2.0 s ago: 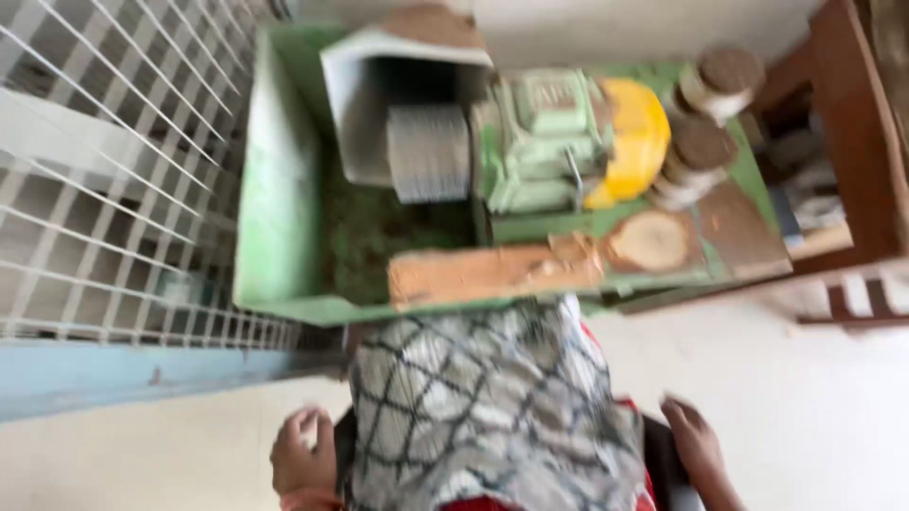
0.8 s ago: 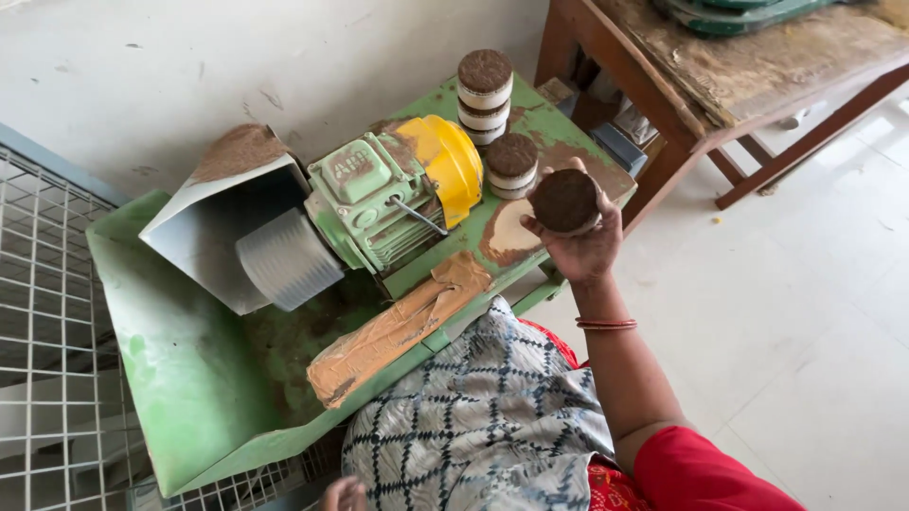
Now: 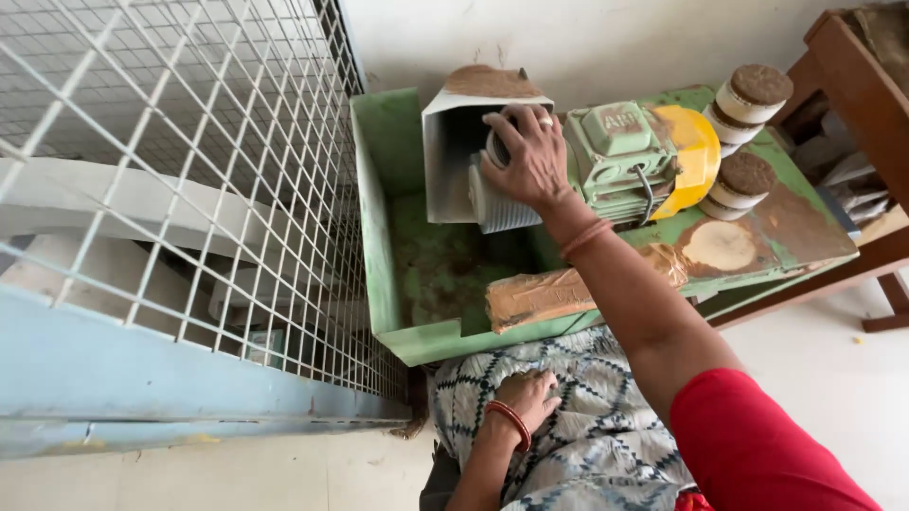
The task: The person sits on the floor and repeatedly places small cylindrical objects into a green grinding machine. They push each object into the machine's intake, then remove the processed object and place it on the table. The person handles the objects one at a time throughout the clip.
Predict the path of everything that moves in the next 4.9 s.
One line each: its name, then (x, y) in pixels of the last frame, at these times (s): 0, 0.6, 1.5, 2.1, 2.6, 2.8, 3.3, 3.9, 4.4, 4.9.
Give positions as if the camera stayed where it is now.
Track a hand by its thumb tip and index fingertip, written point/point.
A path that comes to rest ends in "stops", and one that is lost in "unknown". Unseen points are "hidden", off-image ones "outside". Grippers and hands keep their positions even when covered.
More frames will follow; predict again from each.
brown-topped white cylindrical disc: (511, 143) (506, 146) (517, 226) (512, 195) (521, 227) (504, 147) (505, 151) (511, 155) (507, 180) (518, 232)
right hand: (486, 162)/(488, 123) (479, 157)/(484, 120) (492, 217)/(492, 183) (486, 200)/(489, 166) (499, 220)/(501, 184) (481, 159)/(488, 122) (480, 163)/(489, 127) (487, 175)/(493, 135) (489, 193)/(490, 155) (498, 229)/(497, 195)

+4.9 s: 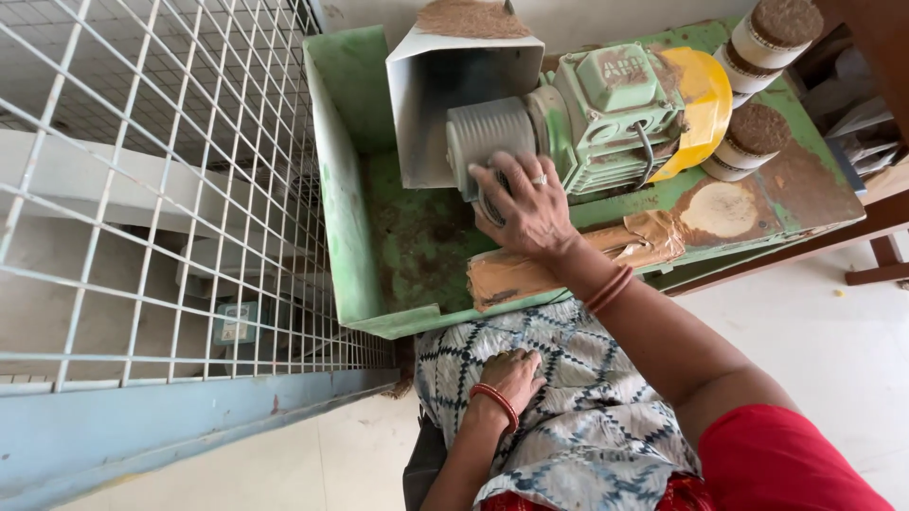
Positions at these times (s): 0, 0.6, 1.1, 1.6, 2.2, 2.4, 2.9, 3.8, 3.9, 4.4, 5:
brown-topped white cylindrical disc: (504, 196) (507, 143) (505, 198) (491, 181) (510, 189) (500, 115) (494, 172) (525, 336) (525, 341) (756, 197) (712, 216)
left hand: (542, 380)/(530, 367) (543, 380)/(529, 368) (541, 380)/(530, 365) (541, 380)/(530, 367) (541, 384)/(532, 371) (541, 385)/(530, 370) (540, 384)/(531, 370) (479, 316)/(526, 290) (491, 318)/(527, 304) (489, 327)/(554, 303) (500, 328)/(561, 309)
right hand: (478, 197)/(476, 159) (476, 159)/(480, 114) (479, 197)/(479, 157) (466, 193)/(461, 149) (485, 189)/(487, 148) (467, 141)/(472, 93) (471, 176)/(466, 136) (549, 306)/(519, 297) (541, 341)/(525, 304) (713, 210)/(757, 161) (679, 238)/(704, 179)

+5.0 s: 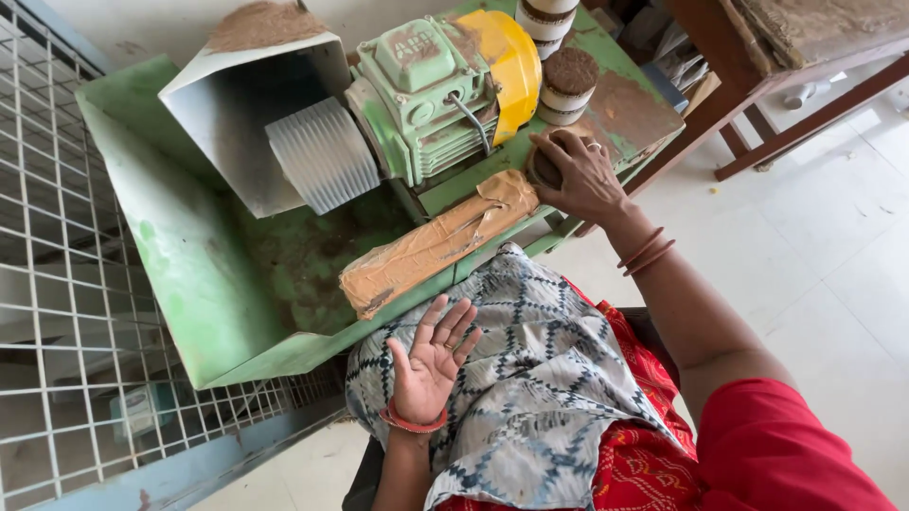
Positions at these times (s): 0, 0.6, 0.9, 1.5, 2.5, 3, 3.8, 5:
brown-topped white cylindrical disc: (554, 163) (558, 144) (549, 154) (546, 149) (295, 138) (317, 161) (567, 149) (627, 106)
right hand: (534, 192)/(536, 132) (532, 160)/(554, 121) (533, 171)/(536, 125) (513, 164)/(526, 128) (282, 180)/(259, 134) (303, 198)/(279, 156) (535, 160)/(547, 120) (600, 120)/(625, 85)

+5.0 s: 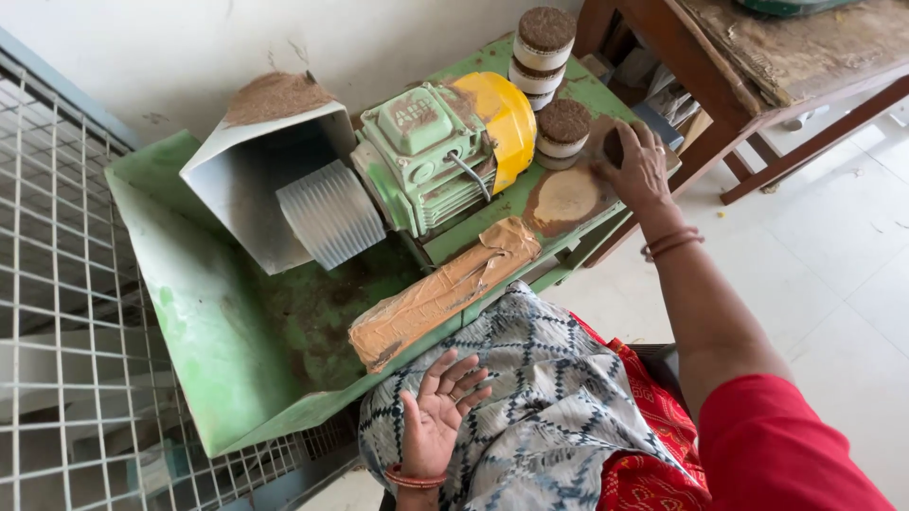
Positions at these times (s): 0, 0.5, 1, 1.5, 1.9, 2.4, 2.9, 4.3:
brown-topped white cylindrical disc: (564, 126) (563, 128) (574, 193) (305, 218) (349, 281) (338, 273) (315, 243) (301, 214)
left hand: (399, 391)/(455, 353) (403, 390)/(454, 352) (401, 394)/(455, 354) (393, 409)/(451, 362) (394, 406)/(453, 362) (392, 407)/(451, 362) (391, 398)/(446, 356) (399, 397)/(459, 354)
right hand: (595, 163)/(617, 128) (538, 150)/(586, 105) (619, 178)/(578, 148) (289, 240)/(267, 200) (330, 286)/(306, 254) (318, 278)/(296, 246) (294, 265)/(275, 226) (285, 233)/(262, 195)

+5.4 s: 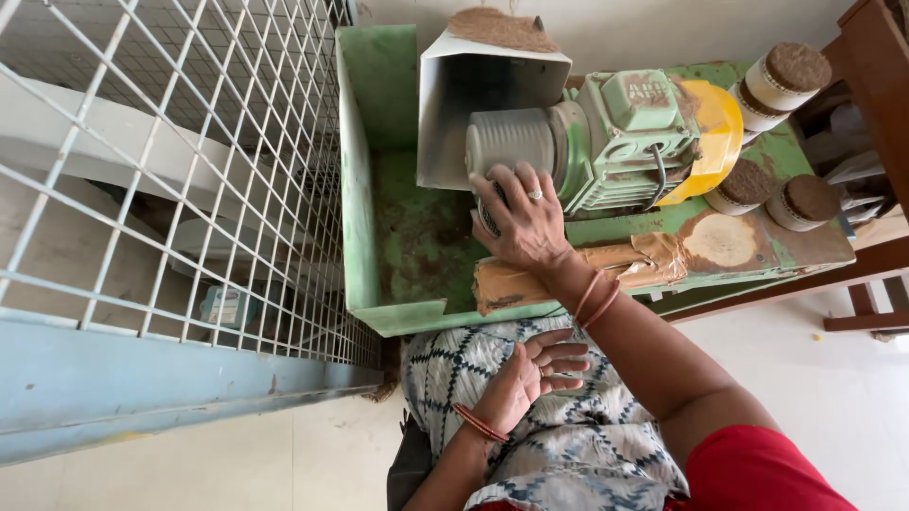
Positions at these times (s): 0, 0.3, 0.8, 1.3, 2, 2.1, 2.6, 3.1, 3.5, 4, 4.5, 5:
brown-topped white cylindrical disc: (501, 210) (526, 116) (504, 118) (515, 168) (515, 115) (524, 100) (513, 118) (501, 191) (532, 151) (512, 132) (507, 100) (507, 149)
right hand: (477, 208)/(479, 168) (497, 124)/(508, 78) (474, 131)/(481, 84) (488, 175)/(495, 133) (485, 122)/(495, 81) (495, 110)/(506, 65) (483, 129)/(493, 81) (478, 188)/(479, 145) (503, 153)/(514, 106) (487, 144)/(489, 99) (476, 113)/(484, 70) (480, 158)/(484, 113)

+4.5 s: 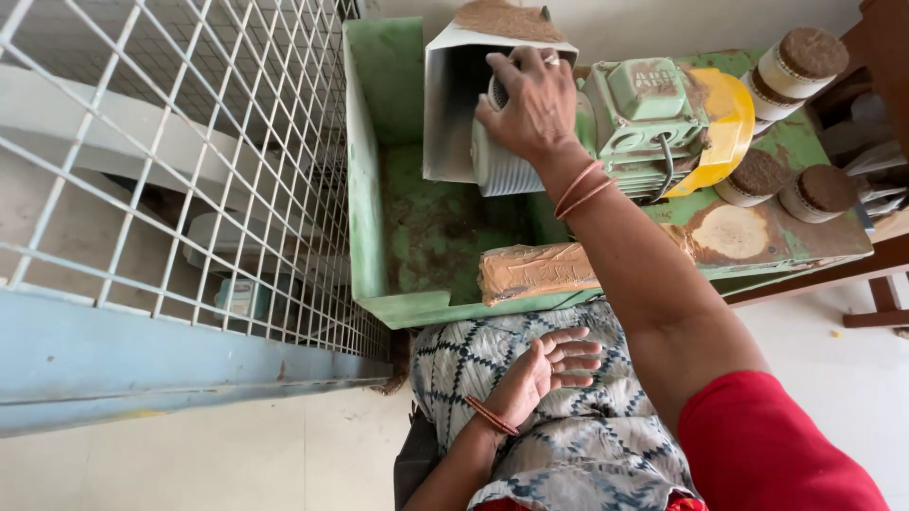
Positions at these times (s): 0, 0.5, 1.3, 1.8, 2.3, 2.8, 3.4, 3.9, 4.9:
brown-topped white cylindrical disc: (514, 91) (514, 141) (495, 107) (517, 108) (534, 154) (540, 184) (545, 169) (523, 115) (513, 106)
right hand: (483, 105)/(491, 60) (486, 150)/(490, 104) (468, 118)/(473, 68) (489, 117)/(495, 70) (503, 160)/(510, 116) (509, 190)/(515, 147) (514, 168)/(521, 123) (489, 123)/(502, 73) (481, 122)/(489, 76)

